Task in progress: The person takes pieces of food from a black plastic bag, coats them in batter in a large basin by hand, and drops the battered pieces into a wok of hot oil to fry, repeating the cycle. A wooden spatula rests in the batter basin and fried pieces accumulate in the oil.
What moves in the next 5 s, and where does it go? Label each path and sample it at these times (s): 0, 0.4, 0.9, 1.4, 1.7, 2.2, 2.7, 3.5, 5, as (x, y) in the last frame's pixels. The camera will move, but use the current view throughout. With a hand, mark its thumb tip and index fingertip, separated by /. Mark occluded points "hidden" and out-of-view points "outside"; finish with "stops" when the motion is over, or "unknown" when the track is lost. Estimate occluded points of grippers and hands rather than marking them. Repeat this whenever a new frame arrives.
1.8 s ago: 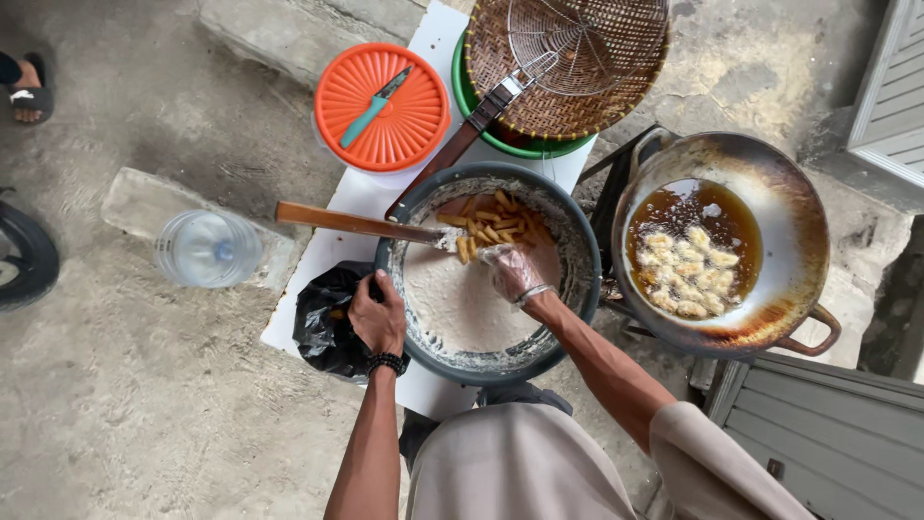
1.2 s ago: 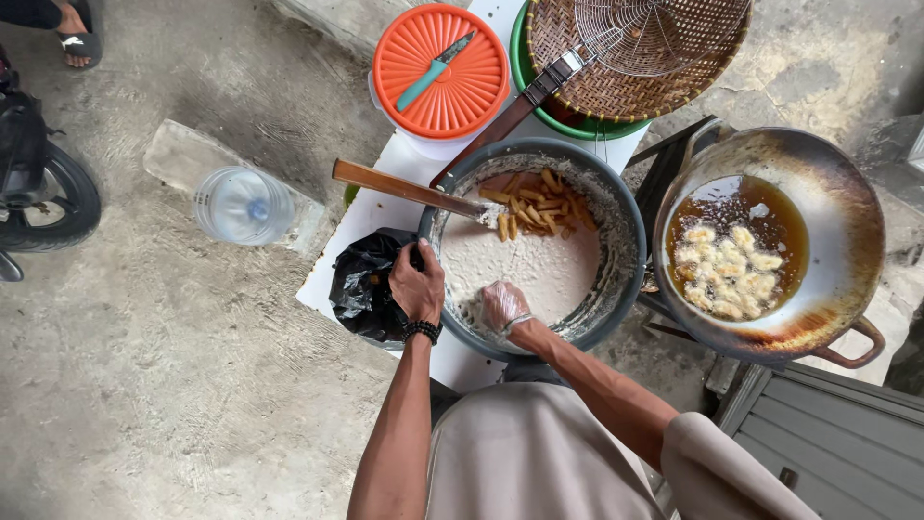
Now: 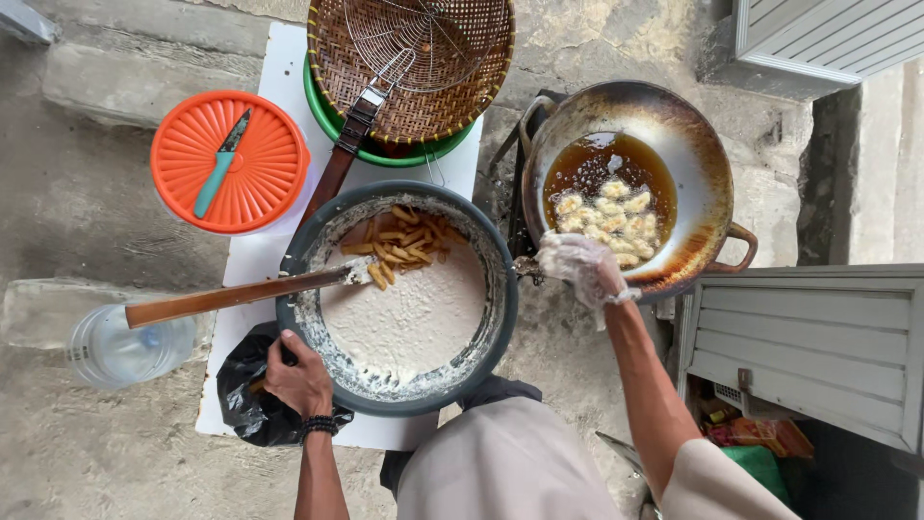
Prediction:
battered food piece: (546, 260) (558, 220) hidden hidden hidden hidden hidden hidden hidden
battered food piece: hidden hidden hidden hidden (400, 284) (369, 360) (362, 365) (559, 251) hidden
right hand: (562, 248)/(550, 244) (557, 211)/(552, 207) (594, 193)/(595, 185) (424, 248)/(420, 241) (402, 290)/(406, 298) (370, 368)/(377, 368) (366, 369)/(366, 365) (570, 241)/(561, 234) (438, 231)/(433, 226)

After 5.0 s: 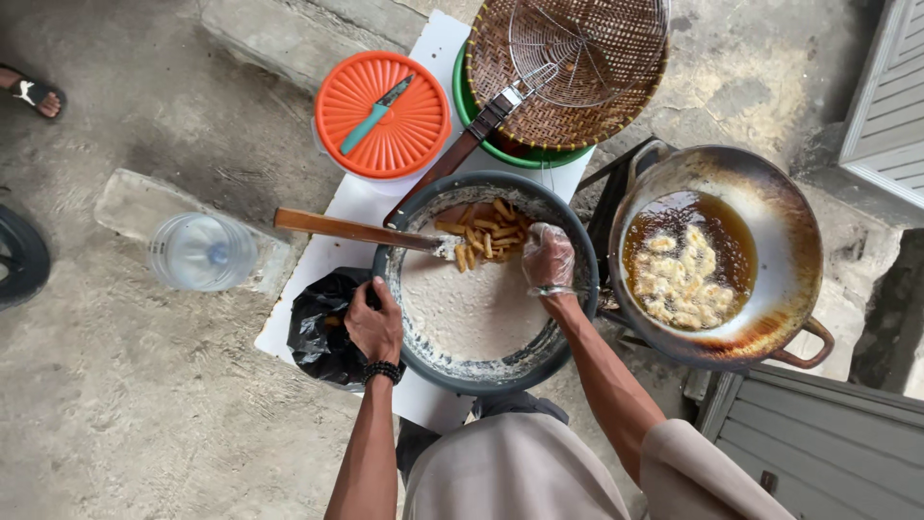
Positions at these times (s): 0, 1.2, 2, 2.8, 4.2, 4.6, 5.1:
battered food piece: hidden (438, 341) (436, 335) (642, 260) hidden hidden hidden
battered food piece: hidden hidden hidden hidden (487, 273) (433, 335) (433, 334)
right hand: (534, 236)/(531, 229) (440, 346)/(444, 347) (431, 347)/(432, 346) (647, 247)/(644, 247) (487, 275)/(484, 274) (437, 336)/(437, 335) (432, 345)/(433, 342)

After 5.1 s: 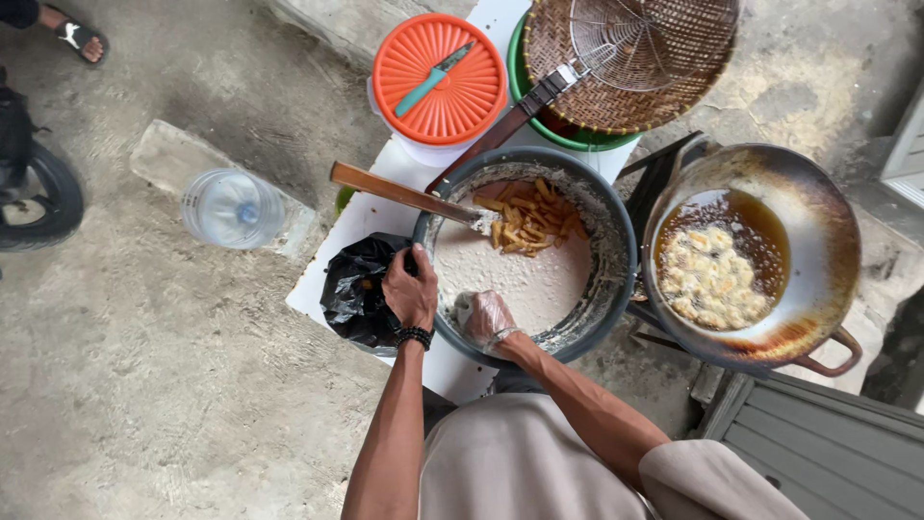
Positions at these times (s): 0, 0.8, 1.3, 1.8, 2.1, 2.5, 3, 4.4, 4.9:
battered food piece: (463, 306) (602, 291) (684, 229) hidden hidden hidden hidden hidden hidden
battered food piece: hidden hidden hidden hidden hidden (538, 242) hidden (675, 288) (726, 263)
left hand: (416, 242)/(413, 248) (412, 250)/(404, 258) (410, 252)/(400, 258) (412, 253)/(404, 257) (415, 249)/(410, 253) (417, 244)/(413, 251) (416, 241)/(412, 248) (410, 251)/(402, 257) (404, 255)/(394, 264)
right hand: (462, 317)/(463, 314) (635, 290)/(602, 282) (693, 215)/(696, 215) (729, 200)/(732, 198) (677, 220)/(674, 214) (540, 246)/(539, 242) (465, 306)/(470, 306) (689, 284)/(679, 276) (735, 258)/(728, 262)

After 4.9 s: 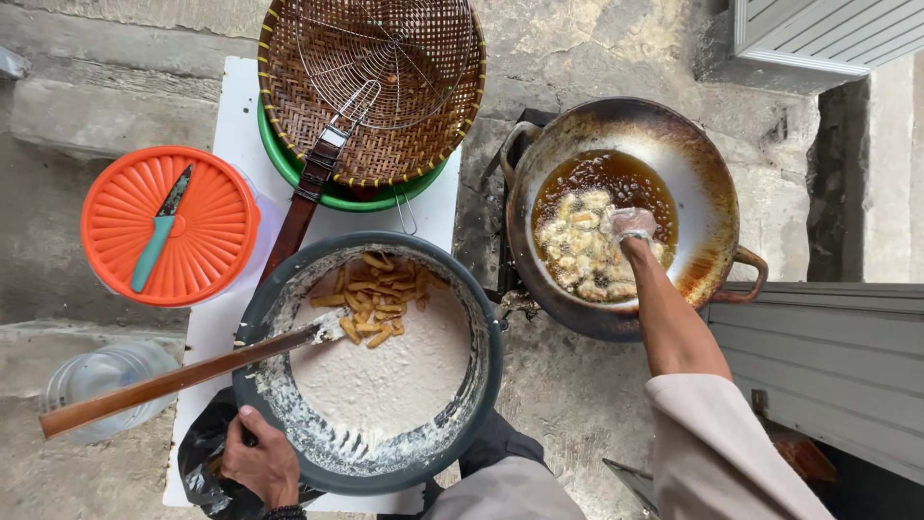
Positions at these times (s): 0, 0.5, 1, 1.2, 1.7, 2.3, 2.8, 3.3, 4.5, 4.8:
battered food piece: hidden hidden hidden (375, 326) (336, 419) (342, 422) (347, 424) (590, 265) hidden hidden
left hand: (245, 406)/(249, 411) (248, 404)/(256, 407) (247, 398)/(255, 400) (246, 396)/(253, 398) (238, 401)/(249, 400) (238, 402)/(248, 401) (245, 402)/(255, 401) (247, 403)/(249, 406) (549, 413)/(543, 403) (526, 331)/(502, 328)
right hand: (615, 214)/(611, 220) (655, 187)/(648, 190) (410, 319)/(402, 311) (387, 337)/(374, 330) (336, 413)/(341, 417) (333, 429)/(339, 423) (344, 422)/(338, 411) (596, 252)/(591, 244) (749, 359)/(735, 377) (753, 487)/(737, 502)

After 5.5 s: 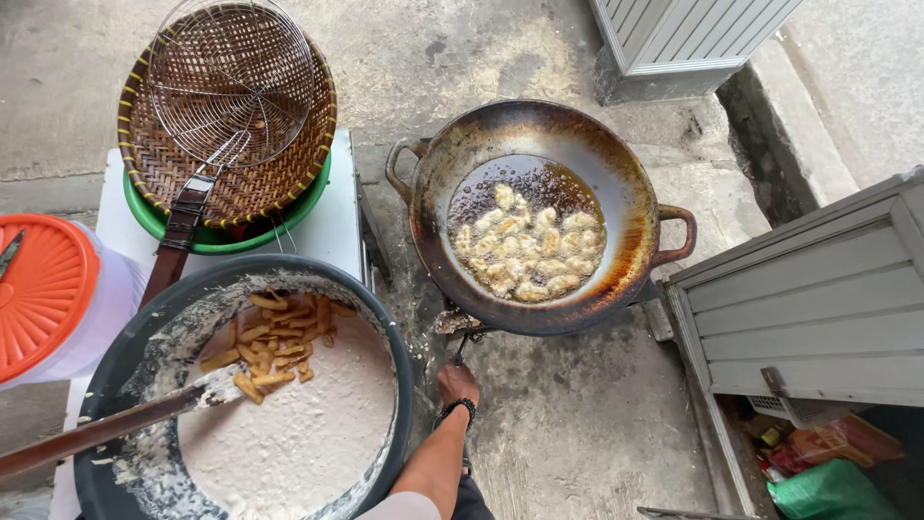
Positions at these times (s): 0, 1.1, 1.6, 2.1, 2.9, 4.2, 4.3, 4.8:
battered food piece: hidden hidden hidden hidden (291, 495) (276, 497) (277, 495) (286, 445)
left hand: (463, 357)/(457, 361) (499, 417)/(469, 404) outside (81, 485)/(38, 508) (90, 485)/(63, 503) (97, 480)/(96, 492) (100, 479)/(99, 493) (123, 484)/(123, 497)
right hand: (653, 463)/(649, 478) (621, 445)/(611, 444) (328, 366)/(324, 352) (316, 316)/(325, 317) (288, 496)/(298, 496) (270, 513)/(288, 500) (268, 515)/(288, 499) (302, 429)/(293, 433)

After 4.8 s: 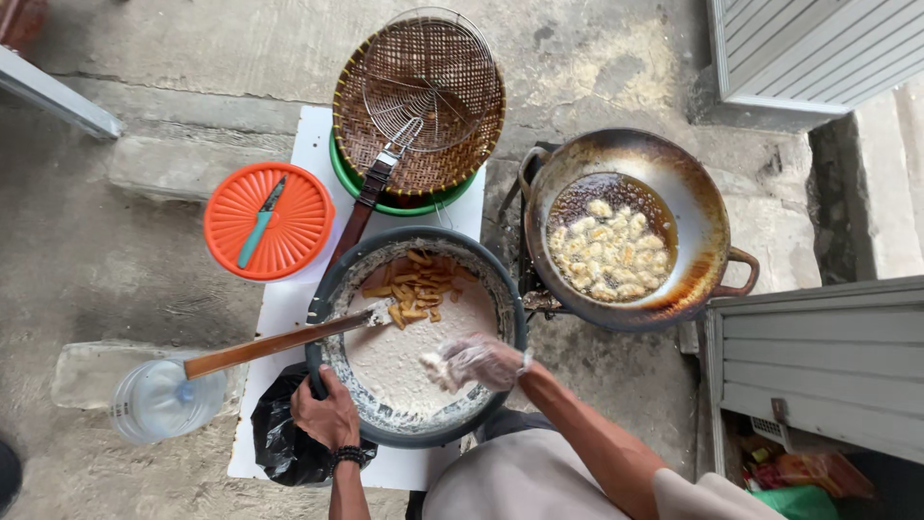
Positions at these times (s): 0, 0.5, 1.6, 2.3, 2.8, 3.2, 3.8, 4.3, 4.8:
battered food piece: (435, 367) (587, 232) hidden hidden hidden hidden hidden hidden hidden
battered food piece: hidden hidden hidden hidden (423, 341) (404, 375) (412, 396) stops
right hand: (449, 359)/(436, 360) (583, 228)/(583, 227) (476, 274)/(470, 273) (448, 289)/(445, 285) (424, 340)/(418, 333) (415, 363)/(405, 364) (410, 396)/(414, 397) (409, 403)/(407, 402) (412, 385)/(409, 385)

